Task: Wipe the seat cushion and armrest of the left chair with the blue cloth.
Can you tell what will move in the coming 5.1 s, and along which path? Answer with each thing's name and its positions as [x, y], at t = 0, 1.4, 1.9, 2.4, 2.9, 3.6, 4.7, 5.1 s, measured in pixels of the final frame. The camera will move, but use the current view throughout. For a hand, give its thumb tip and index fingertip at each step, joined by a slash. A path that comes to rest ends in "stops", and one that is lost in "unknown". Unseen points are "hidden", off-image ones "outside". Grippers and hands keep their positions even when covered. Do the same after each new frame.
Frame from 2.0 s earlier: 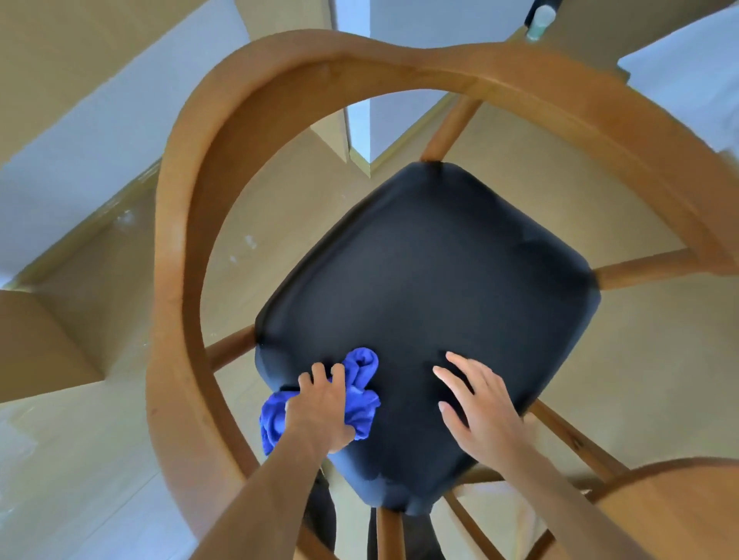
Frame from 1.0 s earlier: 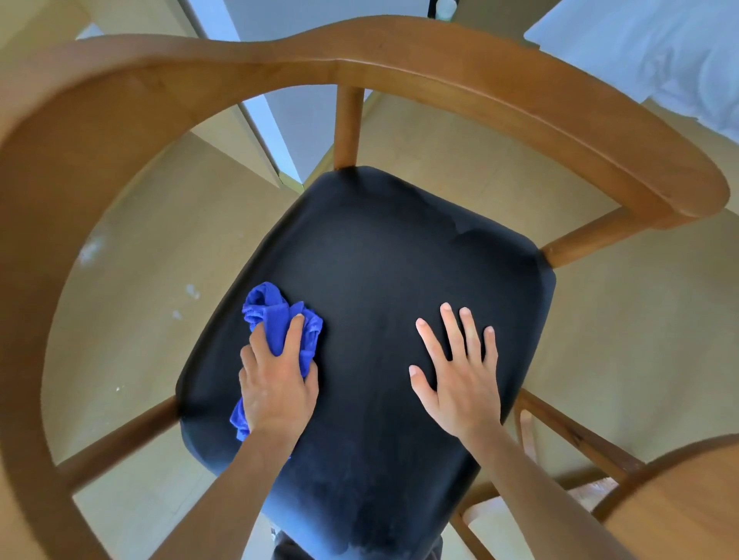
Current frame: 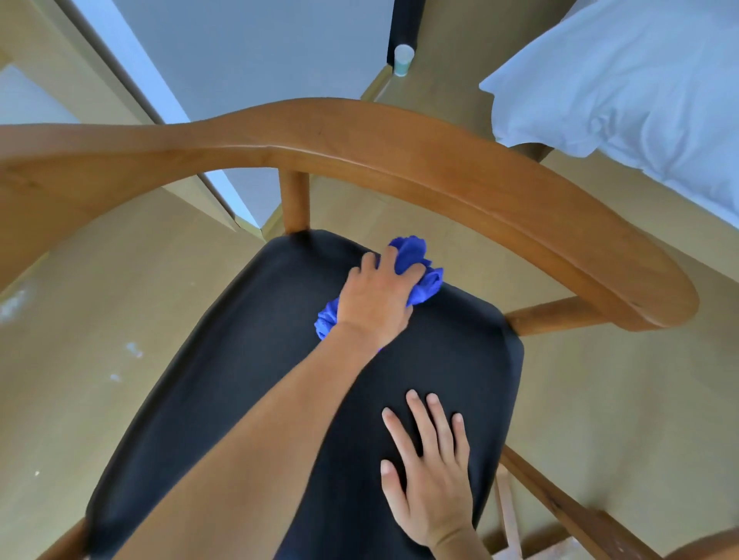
blue cloth: [387, 286] [441, 340] [201, 337] [339, 347] [474, 369] [110, 464] [344, 466] [132, 496]
left hand: [408, 296]/[416, 260] [442, 344]/[455, 309] [199, 336]/[185, 310] [361, 362]/[353, 328] [479, 397]/[503, 365] [123, 462]/[113, 431] [328, 532]/[362, 489] [143, 546]/[152, 499]
right hand: [386, 460]/[387, 407] [362, 474]/[365, 444] [386, 453]/[388, 405] [388, 452]/[393, 408] [405, 501]/[444, 455] [421, 490]/[450, 451] [459, 499]/[456, 461] [452, 498]/[456, 463]

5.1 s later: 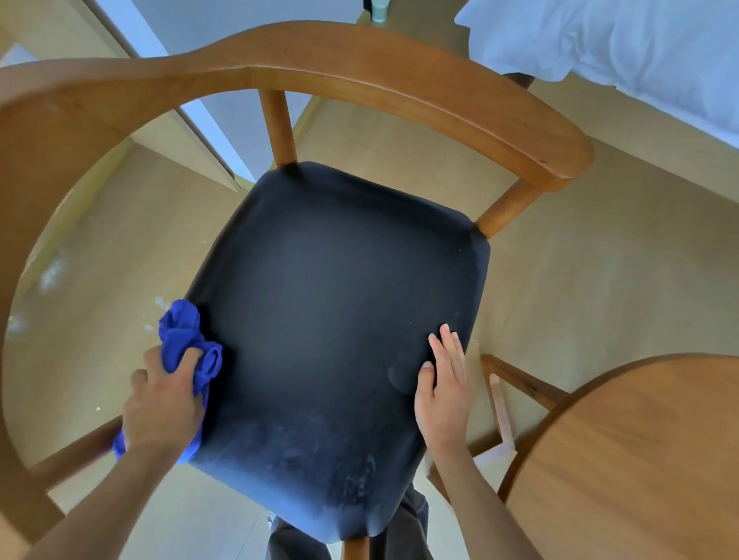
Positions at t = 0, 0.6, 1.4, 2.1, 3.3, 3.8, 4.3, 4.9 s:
blue cloth: [179, 369] [376, 368] [366, 375] [307, 349] [265, 384] [146, 215] hidden hidden
left hand: [192, 404]/[195, 372] [405, 381]/[406, 354] [361, 440]/[348, 397] [254, 390]/[266, 356] [247, 332]/[279, 324] outside/[13, 113] unknown
right hand: [429, 361]/[431, 336] [467, 359]/[468, 335] [397, 378]/[372, 322] [368, 382]/[363, 363] [301, 320]/[291, 310] [318, 106]/[242, 23] unknown

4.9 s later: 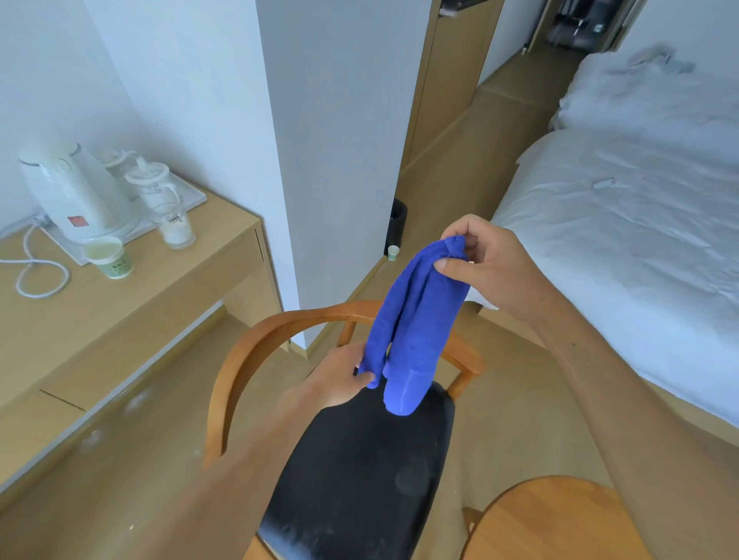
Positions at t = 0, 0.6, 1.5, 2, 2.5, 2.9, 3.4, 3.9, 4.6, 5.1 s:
blue cloth: [418, 323] [374, 316] [359, 309] [349, 299] [350, 351] [365, 340] [367, 317] [384, 301] [372, 277] [365, 279]
left hand: [370, 372]/[375, 365] [258, 252]/[275, 251] [236, 211]/[246, 219] [220, 218]/[230, 227] [309, 262]/[306, 270] [360, 263]/[359, 275] [315, 251]/[329, 244] [313, 225]/[318, 221] [322, 182]/[322, 179] [318, 170]/[305, 167]
right hand: [438, 263]/[441, 250] [499, 286]/[493, 275] [474, 263]/[481, 267] [479, 258]/[493, 268] [408, 264]/[409, 275] [385, 264]/[382, 269] [389, 238]/[382, 233] [448, 219]/[437, 209] [454, 198]/[456, 199] [435, 231]/[443, 191]

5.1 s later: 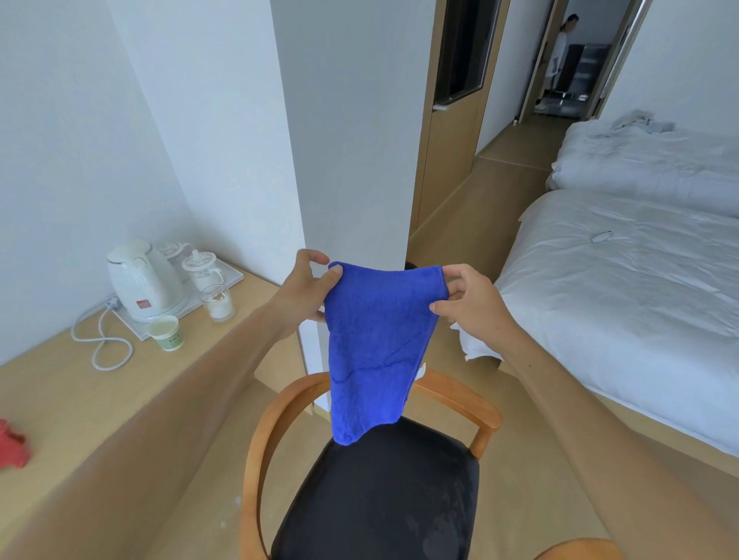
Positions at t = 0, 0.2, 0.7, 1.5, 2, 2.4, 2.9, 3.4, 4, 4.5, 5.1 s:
blue cloth: [379, 344] [382, 341] [378, 347] [385, 341] [385, 350] [389, 349] [389, 344] [395, 362] [416, 369] [451, 360] [448, 478]
left hand: [341, 266]/[331, 263] [340, 311]/[339, 263] [326, 279]/[339, 264] [337, 281]/[345, 274] [340, 313]/[352, 288] [349, 300]/[351, 290] [348, 305]/[355, 291] [353, 324]/[348, 323] [400, 336]/[418, 338] [437, 319]/[443, 305] [419, 453]/[422, 437]
right hand: [430, 304]/[435, 273] [432, 290]/[435, 271] [427, 319]/[421, 283] [428, 295]/[423, 284] [428, 317]/[426, 289] [420, 318]/[422, 292] [435, 307]/[427, 296] [436, 327]/[435, 330] [404, 352]/[418, 326] [443, 352]/[443, 320] [454, 481]/[447, 460]

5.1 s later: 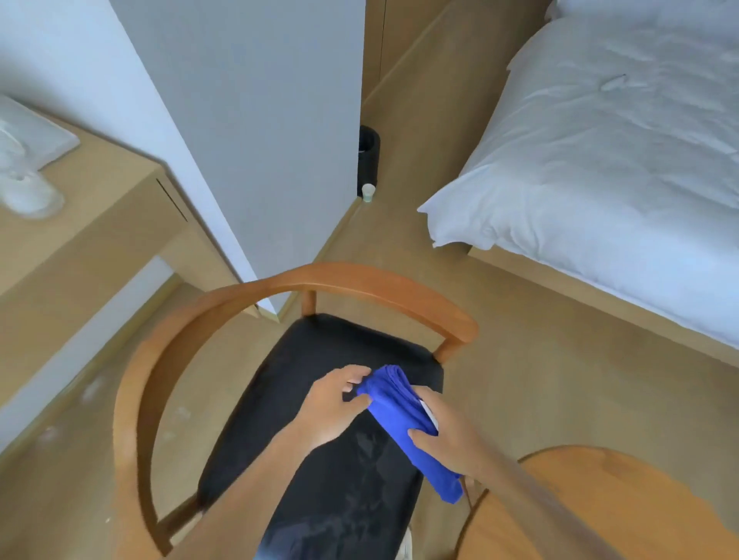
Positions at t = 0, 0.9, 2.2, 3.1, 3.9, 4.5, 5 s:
blue cloth: [406, 425] [405, 362] [398, 352] [330, 528] [421, 399] outside [283, 480]
left hand: [367, 396]/[371, 372] [302, 435]/[300, 399] [286, 451]/[275, 411] [253, 471]/[256, 428] [258, 468]/[256, 430] [258, 484]/[259, 448] [238, 450]/[243, 439]
right hand: [414, 429]/[405, 398] [417, 384]/[403, 356] [401, 361]/[395, 334] [345, 515]/[331, 532] [430, 428]/[420, 394] outside [296, 472]/[274, 478]

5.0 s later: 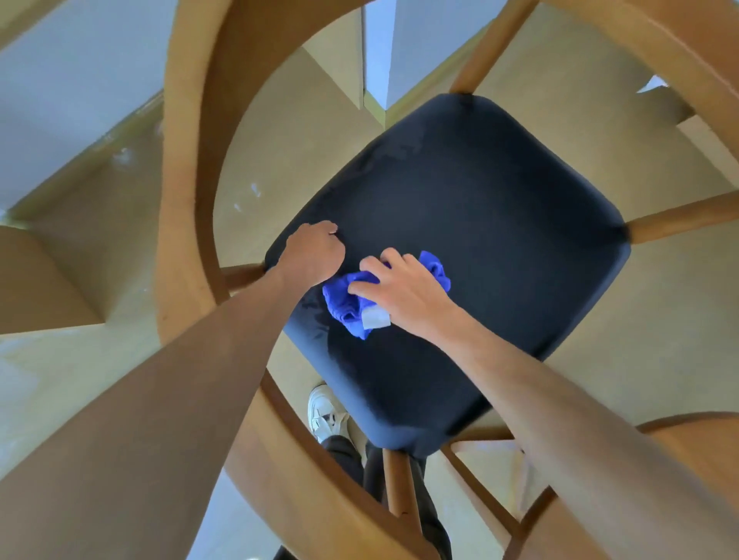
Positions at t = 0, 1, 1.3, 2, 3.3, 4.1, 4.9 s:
blue cloth: [372, 294] [449, 291] [514, 140] [290, 240] [394, 250] [551, 282] outside
left hand: [325, 234]/[331, 226] [362, 293]/[347, 245] [390, 319]/[364, 257] [377, 314]/[358, 268] [398, 321]/[370, 264] [536, 269]/[638, 185] outside
right hand: [391, 292]/[360, 286] [486, 293]/[447, 282] [521, 144]/[523, 108] [296, 246]/[275, 237] [419, 275]/[393, 242] [556, 273]/[558, 230] outside

